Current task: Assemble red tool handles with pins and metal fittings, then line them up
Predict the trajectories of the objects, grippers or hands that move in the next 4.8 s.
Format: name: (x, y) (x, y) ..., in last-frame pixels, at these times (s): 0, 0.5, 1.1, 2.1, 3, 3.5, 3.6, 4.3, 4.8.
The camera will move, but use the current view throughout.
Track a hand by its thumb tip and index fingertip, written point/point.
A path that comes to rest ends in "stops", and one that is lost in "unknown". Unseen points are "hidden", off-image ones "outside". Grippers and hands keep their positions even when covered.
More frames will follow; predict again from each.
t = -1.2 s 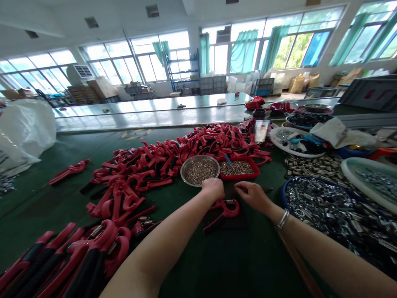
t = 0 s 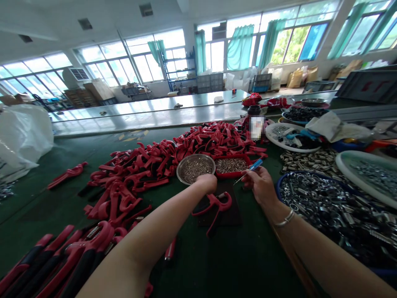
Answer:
blue-handled pin tool: (251, 170) (230, 184) (230, 187) (226, 188) (225, 184) (232, 186) (241, 183) (219, 159) (244, 157)
left hand: (213, 191)/(215, 189) (212, 191)/(211, 190) (215, 195)/(212, 187) (215, 194)/(214, 194) (213, 200)/(214, 199) (211, 197)/(213, 196) (211, 196)/(213, 195) (215, 201)/(216, 199) (220, 201)/(219, 201)
right hand: (247, 169)/(250, 168) (223, 188)/(227, 184) (225, 192)/(227, 186) (221, 193)/(224, 188) (218, 189)/(224, 187) (227, 189)/(234, 188) (231, 185)/(239, 184) (211, 160)/(217, 160) (237, 157)/(242, 162)

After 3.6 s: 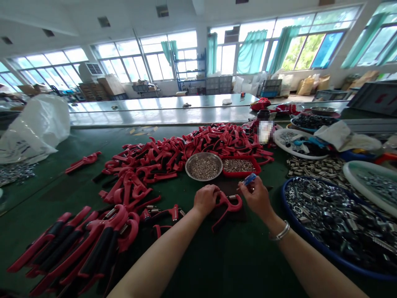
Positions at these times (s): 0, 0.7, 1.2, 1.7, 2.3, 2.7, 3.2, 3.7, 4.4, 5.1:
blue-handled pin tool: (248, 180) (227, 157) (251, 157) stops
wooden-handled hammer: (272, 204) (272, 204) (272, 204) (272, 204) (272, 204) (272, 204) (272, 204) (272, 204) (272, 204) (285, 231)
left hand: (218, 191)/(219, 191) (222, 195)/(223, 195) (226, 196)/(225, 196) (226, 198)/(227, 199) (226, 198)/(227, 198) (226, 197)/(228, 197) (226, 199)/(229, 199) (223, 199)/(225, 197) (223, 200)/(226, 196) (236, 222)/(233, 201)
right hand: (239, 182)/(246, 181) (219, 158)/(225, 158) (244, 157)/(249, 162) (232, 159)/(235, 164) (208, 168)/(210, 164) (229, 177)/(227, 179) (236, 200)/(231, 199) (234, 200)/(230, 202) (236, 211)/(226, 199) (282, 242)/(280, 217)

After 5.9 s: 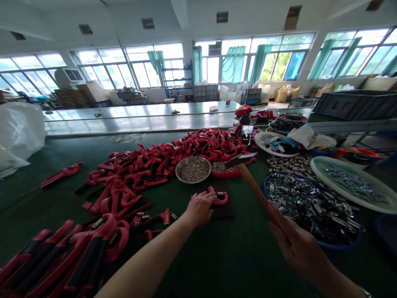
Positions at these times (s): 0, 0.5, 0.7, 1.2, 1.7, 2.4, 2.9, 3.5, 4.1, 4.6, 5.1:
red and black hand gripper: (216, 199) (216, 202) (215, 203) (215, 202) (213, 204) (100, 235) (90, 243) (86, 230) stops
wooden-handled hammer: (259, 195) (250, 195) (248, 195) (242, 196) (235, 216) (255, 205) (256, 208) (258, 211) (257, 204) stops
red handle with metal spring: (161, 217) (161, 217) (161, 217) (161, 217) (161, 217) (161, 217) (161, 217) (162, 222) (213, 214) (221, 216) (225, 216)
left hand: (213, 212)/(219, 196) (211, 212)/(214, 191) (211, 214)/(213, 196) (210, 214)/(209, 191) (211, 213)/(209, 186) (101, 244)/(93, 220) (103, 236)/(90, 228) (167, 222)/(177, 215) (214, 218)/(212, 197) (150, 168)/(145, 171) (150, 179)/(144, 176)

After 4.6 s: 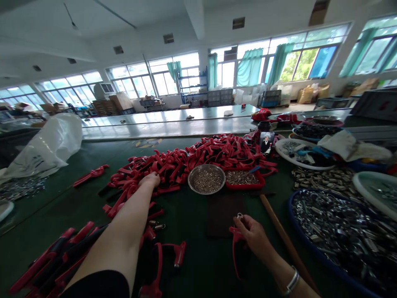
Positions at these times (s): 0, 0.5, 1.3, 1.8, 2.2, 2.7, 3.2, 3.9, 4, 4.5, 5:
red handle with metal spring: (237, 237) (242, 237) (253, 238) (254, 245) (254, 251) (247, 257) (242, 269) (240, 224) (238, 222) (233, 219) (231, 220)
red hooked handle: hidden (156, 184) (240, 226) (233, 217) (237, 230) (236, 242) (240, 254) (235, 206) (236, 204) (237, 205) (229, 207)
left hand: (164, 174)/(159, 176) (164, 185)/(158, 181) (245, 204)/(251, 225) (248, 216)/(246, 210) (248, 229)/(249, 228) (239, 225)/(239, 239) (244, 238)/(238, 254) (254, 241)/(234, 200) (249, 235)/(233, 197) (244, 238)/(239, 200) (233, 185)/(233, 181)
right hand: (235, 218)/(236, 225) (243, 216)/(243, 222) (257, 220)/(261, 229) (260, 227)/(264, 236) (252, 234)/(252, 240) (243, 244)/(241, 244) (240, 264)/(234, 261) (239, 206)/(228, 210) (237, 203)/(229, 211) (238, 177)/(241, 176) (244, 173)/(244, 174)

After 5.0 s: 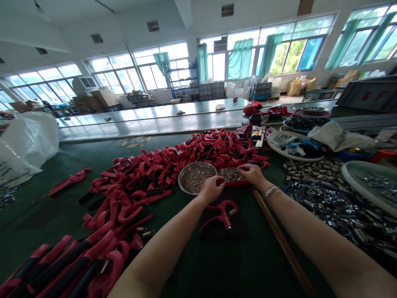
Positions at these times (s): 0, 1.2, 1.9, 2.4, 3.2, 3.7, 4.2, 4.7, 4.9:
wooden-handled hammer: (279, 233) (279, 233) (279, 233) (279, 233) (279, 233) (292, 259) (296, 262) (270, 246) (270, 246)
red handle with metal spring: (223, 220) (224, 220) (226, 222) (226, 221) (226, 223) (227, 224) (227, 221) (225, 222) (220, 208)
red hooked handle: (221, 206) (226, 205) (225, 205) (224, 205) (228, 207) (230, 206) (228, 206) (224, 209) (216, 220)
left hand: (225, 183)/(225, 179) (223, 206)/(221, 207) (238, 241)/(227, 209) (234, 238)/(226, 208) (236, 246)/(230, 203) (236, 244)/(233, 201) (236, 245)/(229, 203) (231, 236)/(225, 211) (226, 200)/(219, 212)
right hand: (236, 169)/(236, 170) (243, 205)/(243, 205) (240, 204)/(239, 204) (236, 207)/(236, 207) (248, 220)/(235, 208) (276, 239)/(273, 216) (295, 263)/(283, 232) (246, 222)/(235, 210) (235, 212)/(231, 208)

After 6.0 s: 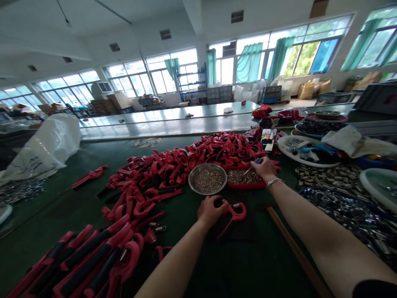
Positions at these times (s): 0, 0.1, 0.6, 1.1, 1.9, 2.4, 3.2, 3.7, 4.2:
blue-handled pin tool: (256, 163) (250, 163) (246, 191) (246, 198) (259, 168) (251, 171) stops
left hand: (227, 203)/(220, 197) (227, 203)/(220, 197) (227, 203)/(220, 196) (227, 203)/(220, 197) (227, 203)/(220, 197) (214, 189)/(210, 185) (211, 184)/(211, 184) (216, 185)/(216, 185) (229, 200)/(229, 200)
right hand: (250, 161)/(257, 162) (246, 163)/(250, 161) (238, 193)/(241, 193) (237, 199)/(241, 198) (249, 169)/(253, 170) (221, 181)/(221, 180) (215, 180)/(215, 180) (232, 189)/(230, 186) (243, 203)/(242, 203)

